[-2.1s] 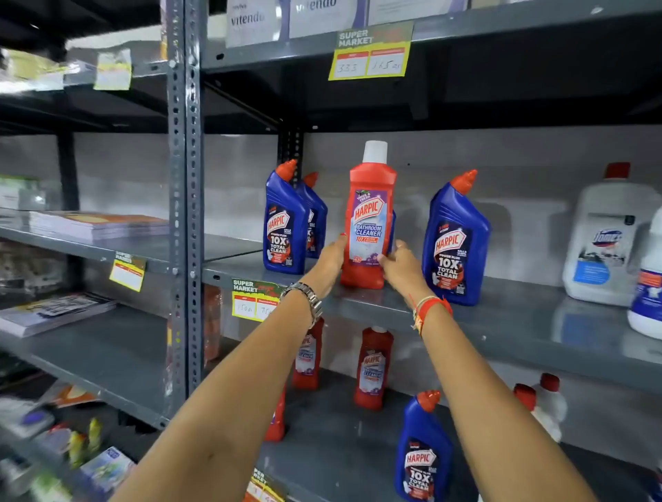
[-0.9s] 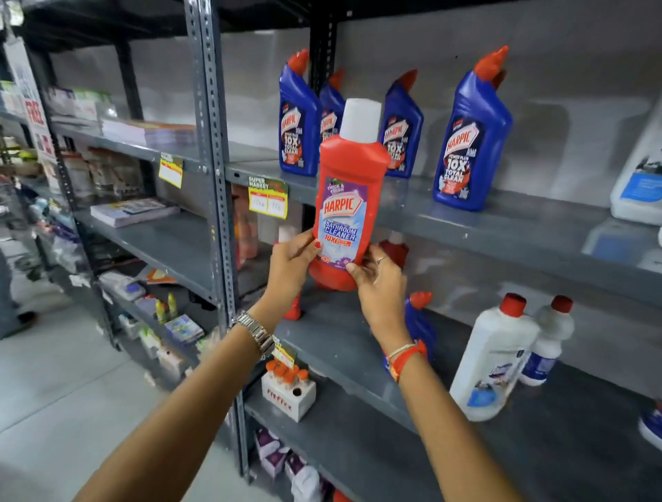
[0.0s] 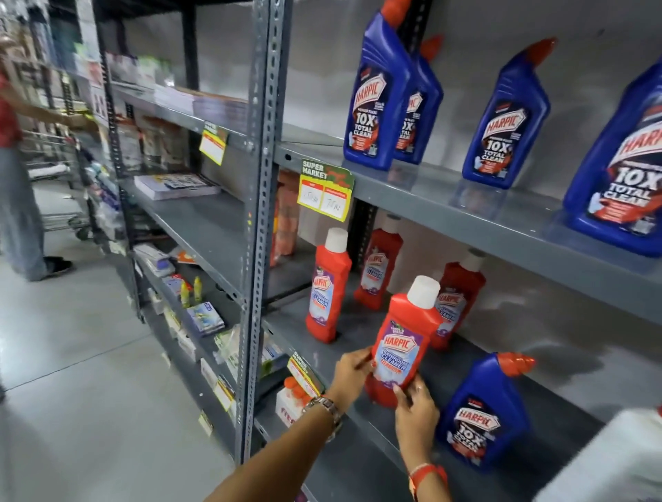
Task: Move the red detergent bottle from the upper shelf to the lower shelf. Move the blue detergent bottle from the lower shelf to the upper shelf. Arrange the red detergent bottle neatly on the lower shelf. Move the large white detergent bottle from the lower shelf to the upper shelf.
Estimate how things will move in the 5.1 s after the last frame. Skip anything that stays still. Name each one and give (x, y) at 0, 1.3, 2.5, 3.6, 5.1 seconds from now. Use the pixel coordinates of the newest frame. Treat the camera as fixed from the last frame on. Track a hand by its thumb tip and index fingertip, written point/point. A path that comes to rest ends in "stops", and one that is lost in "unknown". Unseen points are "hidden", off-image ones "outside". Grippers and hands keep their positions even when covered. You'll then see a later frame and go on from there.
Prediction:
blue Harpic bottle: (481, 412) (488, 428) (521, 110) (495, 123) (495, 123)
left hand: (374, 364)/(381, 352) (459, 415)/(472, 402) (479, 103)/(495, 107) (369, 278)/(374, 274) (588, 454)/(572, 420)
right hand: (395, 391)/(407, 377) (490, 464)/(515, 439) (520, 138)/(542, 132) (459, 336)/(456, 310) outside

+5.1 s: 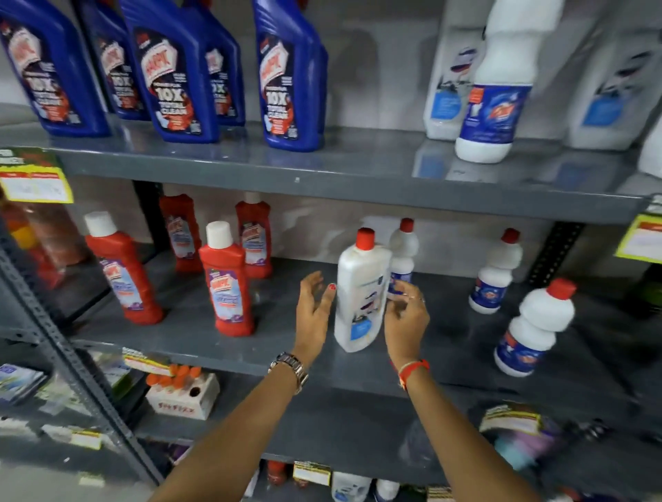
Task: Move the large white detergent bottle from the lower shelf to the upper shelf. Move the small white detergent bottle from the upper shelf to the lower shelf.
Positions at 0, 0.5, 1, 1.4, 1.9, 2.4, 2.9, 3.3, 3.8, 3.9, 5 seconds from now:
large white Domex bottle: (361, 293) (364, 293) (398, 330) (442, 285) outside (422, 35) (432, 22) stops
small white Rin bottle: (502, 75) (502, 75) (502, 75) (502, 75) (502, 75) (502, 75) (502, 75) (518, 66) (569, 120) (525, 193) (417, 310)
left hand: (332, 289)/(324, 275) (352, 289)/(347, 278) (371, 319)/(373, 304) (395, 275)/(395, 246) outside outside/(378, 6) outside (544, 47)/(512, 43) (618, 121)/(542, 94) (564, 200)/(503, 166) (418, 314)/(395, 289)
right hand: (394, 305)/(394, 285) (386, 294)/(383, 286) (425, 335)/(421, 330) (477, 292)/(473, 276) outside/(515, 31) (445, 50)/(452, 59) (495, 126)/(524, 108) (486, 140)/(509, 120) (504, 240)/(528, 204) (472, 289)/(498, 260) (410, 343)/(430, 314)

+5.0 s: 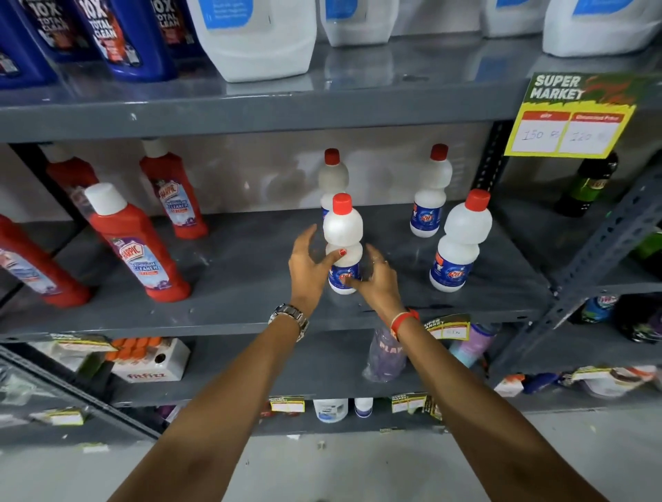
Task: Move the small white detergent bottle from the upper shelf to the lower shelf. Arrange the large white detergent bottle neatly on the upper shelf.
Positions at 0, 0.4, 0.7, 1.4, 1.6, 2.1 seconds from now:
large white Domex bottle: (253, 31) (253, 31) (253, 31) outside outside outside
left hand: (341, 249)/(319, 227) (244, 83)/(218, 60) outside outside outside (322, 89)/(323, 59)
right hand: (342, 279)/(362, 247) (381, 140)/(377, 116) outside outside outside/(431, 3) (424, 129)/(428, 92)

